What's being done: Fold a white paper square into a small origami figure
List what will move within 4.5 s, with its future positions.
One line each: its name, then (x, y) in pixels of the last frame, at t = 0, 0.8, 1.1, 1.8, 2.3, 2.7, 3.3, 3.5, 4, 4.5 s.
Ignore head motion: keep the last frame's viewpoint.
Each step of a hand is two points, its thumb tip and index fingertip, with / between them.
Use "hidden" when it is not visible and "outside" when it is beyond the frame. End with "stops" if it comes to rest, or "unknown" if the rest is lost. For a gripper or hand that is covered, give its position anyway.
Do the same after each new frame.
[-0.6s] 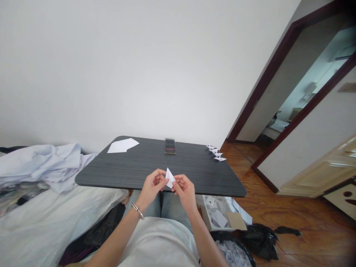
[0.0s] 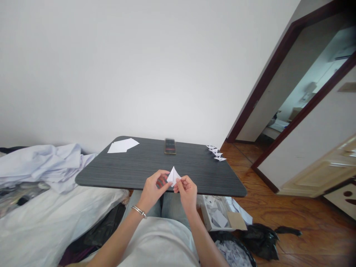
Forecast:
left hand: (171, 183)/(170, 174) (165, 176)/(171, 173) (166, 176)/(167, 177) (167, 177)/(165, 179) (167, 178)/(165, 180) (166, 178)/(165, 180) (169, 182)/(168, 185) (170, 183)/(169, 185) (172, 184)/(174, 181) (171, 182)/(170, 182)

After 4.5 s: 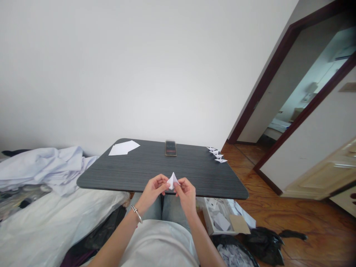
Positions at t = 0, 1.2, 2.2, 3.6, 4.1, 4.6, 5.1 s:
right hand: (175, 183)/(175, 185) (177, 182)/(178, 184) (177, 183)/(177, 184) (177, 182)/(176, 185) (178, 181)/(178, 184) (179, 181)/(180, 179) (177, 181)/(177, 180)

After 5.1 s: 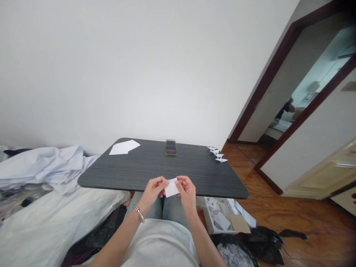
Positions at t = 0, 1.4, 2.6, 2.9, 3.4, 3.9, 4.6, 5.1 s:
folded white origami paper: (172, 188) (174, 183) (171, 181) (172, 181) (170, 181) stops
left hand: (170, 181)/(168, 189) (171, 182)/(170, 188) (168, 181)/(168, 187) (169, 181)/(170, 186) (168, 180)/(170, 184) (168, 182)/(170, 186) (170, 188)/(170, 176) (170, 186)/(165, 180)
right hand: (177, 181)/(177, 180) (180, 179)/(182, 178) (175, 183)/(174, 180) (176, 182)/(176, 180) (175, 184)/(173, 183) (173, 190)/(173, 186) (177, 184)/(174, 185) (176, 186)/(172, 188)

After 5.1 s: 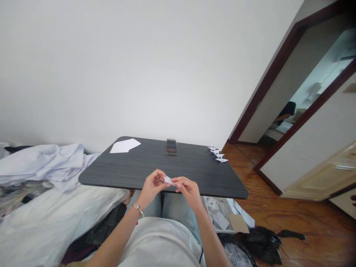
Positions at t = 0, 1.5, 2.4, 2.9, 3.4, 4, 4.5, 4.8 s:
left hand: (170, 184)/(165, 178) (171, 185)/(166, 179) (171, 185)/(166, 179) (171, 185)/(167, 178) (172, 186)/(168, 179) (172, 185)/(170, 173) (172, 186)/(168, 180) (170, 184)/(168, 182)

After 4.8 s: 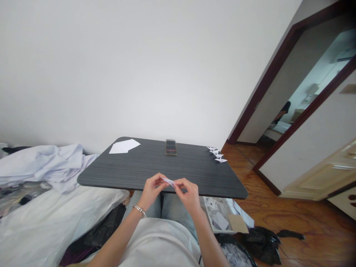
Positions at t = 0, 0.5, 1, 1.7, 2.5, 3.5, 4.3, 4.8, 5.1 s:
left hand: (169, 184)/(167, 182) (169, 181)/(171, 179) (169, 186)/(173, 177) (167, 180)/(171, 177) (170, 181)/(170, 179) (167, 178)/(167, 180) (170, 181)/(169, 172) (170, 181)/(170, 169) (170, 181)/(171, 169)
right hand: (176, 185)/(173, 186) (177, 184)/(173, 187) (177, 184)/(173, 186) (175, 185)/(172, 184) (174, 181)/(173, 180) (167, 185)/(168, 181) (170, 183)/(169, 178) (174, 184)/(171, 177) (175, 184)/(172, 177)

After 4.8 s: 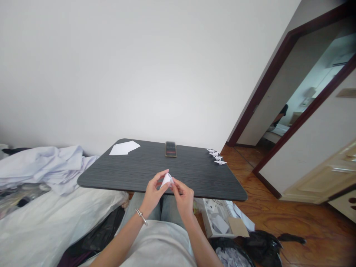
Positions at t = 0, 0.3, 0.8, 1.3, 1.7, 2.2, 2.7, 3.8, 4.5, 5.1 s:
left hand: (170, 182)/(170, 171) (169, 182)/(170, 171) (168, 183)/(172, 172) (166, 182)/(170, 173) (165, 183)/(170, 174) (165, 182)/(168, 177) (166, 182)/(170, 178) (167, 182)/(169, 183) (170, 188)/(174, 186) (171, 190)/(174, 187)
right hand: (173, 185)/(171, 179) (175, 186)/(172, 179) (176, 187)/(173, 179) (176, 187)/(172, 180) (175, 188)/(172, 181) (174, 187)/(175, 176) (173, 188)/(170, 181) (171, 188)/(168, 185) (176, 184)/(174, 188) (179, 182)/(176, 187)

